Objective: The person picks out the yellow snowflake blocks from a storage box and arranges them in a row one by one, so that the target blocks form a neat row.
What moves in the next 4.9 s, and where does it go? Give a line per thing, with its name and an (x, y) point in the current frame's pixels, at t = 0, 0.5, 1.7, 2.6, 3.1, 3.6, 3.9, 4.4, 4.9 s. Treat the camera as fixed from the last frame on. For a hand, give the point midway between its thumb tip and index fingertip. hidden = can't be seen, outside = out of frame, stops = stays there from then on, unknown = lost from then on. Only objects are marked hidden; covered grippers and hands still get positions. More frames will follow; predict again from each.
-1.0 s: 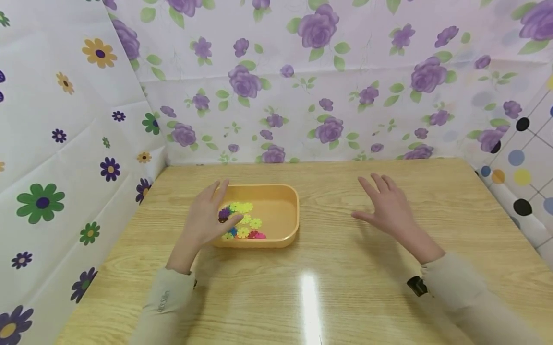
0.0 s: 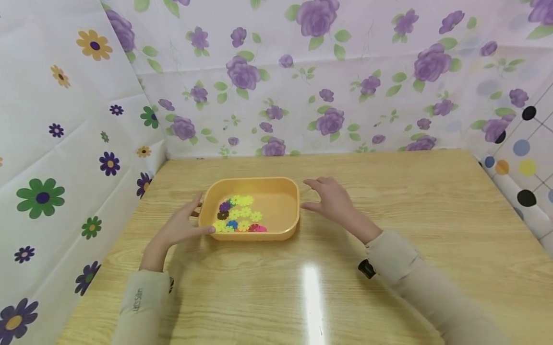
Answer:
yellow snowflake block: (256, 217) (256, 217) (256, 217) (256, 217) (259, 215) (256, 212) (255, 211) (262, 207) (275, 201)
right hand: (299, 193) (275, 197) (253, 210) (253, 215) (256, 216) (255, 210) (253, 208) (259, 204) (271, 197)

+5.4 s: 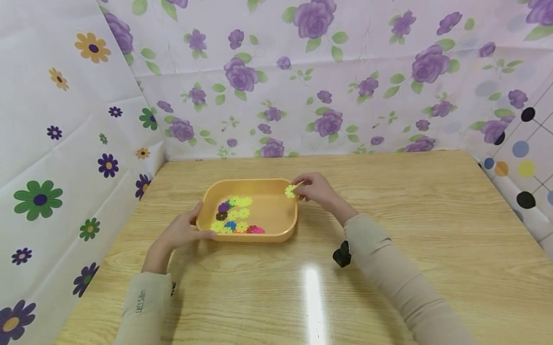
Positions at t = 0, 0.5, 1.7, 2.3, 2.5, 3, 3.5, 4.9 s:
yellow snowflake block: (290, 192) (304, 187) (319, 191) stops
right hand: (289, 188) (303, 184) (320, 186) (309, 184) (302, 184) (279, 189) (255, 201) (240, 224)

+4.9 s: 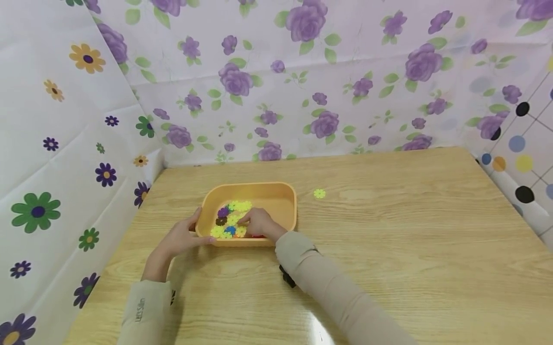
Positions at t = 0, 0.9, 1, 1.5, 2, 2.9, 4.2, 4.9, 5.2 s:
yellow snowflake block: (241, 232) (242, 231) (242, 230) (240, 224) (242, 221) (267, 208) (319, 181) (331, 187) (332, 190)
right hand: (239, 228) (242, 230) (242, 229) (239, 225) (240, 221) (264, 210) (314, 182) (328, 188) (329, 191)

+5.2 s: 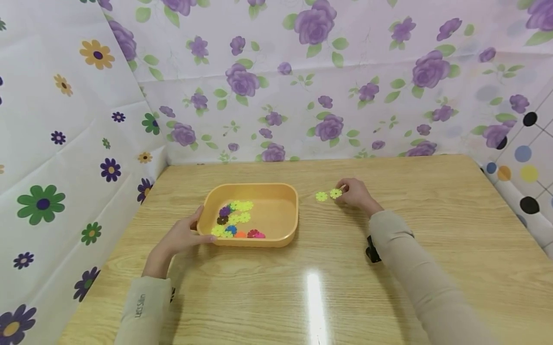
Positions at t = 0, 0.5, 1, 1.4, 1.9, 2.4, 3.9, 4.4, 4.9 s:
right hand: (331, 194) (331, 191) (319, 187) (307, 188) (286, 195) (264, 206) (222, 224) (229, 229) (229, 231)

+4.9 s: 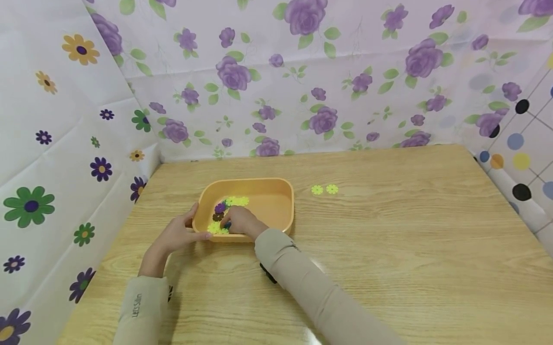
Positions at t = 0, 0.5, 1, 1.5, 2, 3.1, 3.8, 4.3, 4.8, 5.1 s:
yellow snowflake block: (223, 231) (222, 230) (222, 230) (222, 227) (229, 219) (251, 205) (281, 197) (310, 191) (330, 185) (339, 184)
right hand: (225, 227) (226, 229) (223, 225) (227, 223) (233, 216) (255, 202) (284, 193) (311, 189) (332, 182) (340, 182)

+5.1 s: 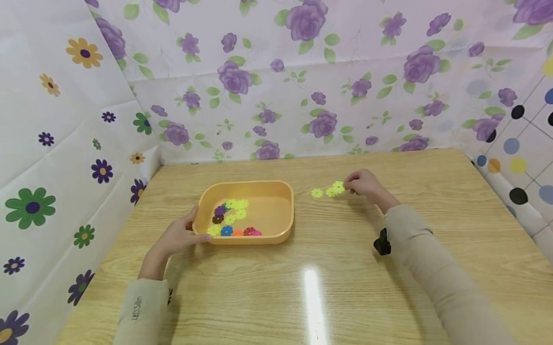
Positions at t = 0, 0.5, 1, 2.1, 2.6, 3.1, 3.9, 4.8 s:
right hand: (340, 185) (347, 189) (344, 182) (283, 193) (255, 205) (235, 214) (215, 225) (214, 228)

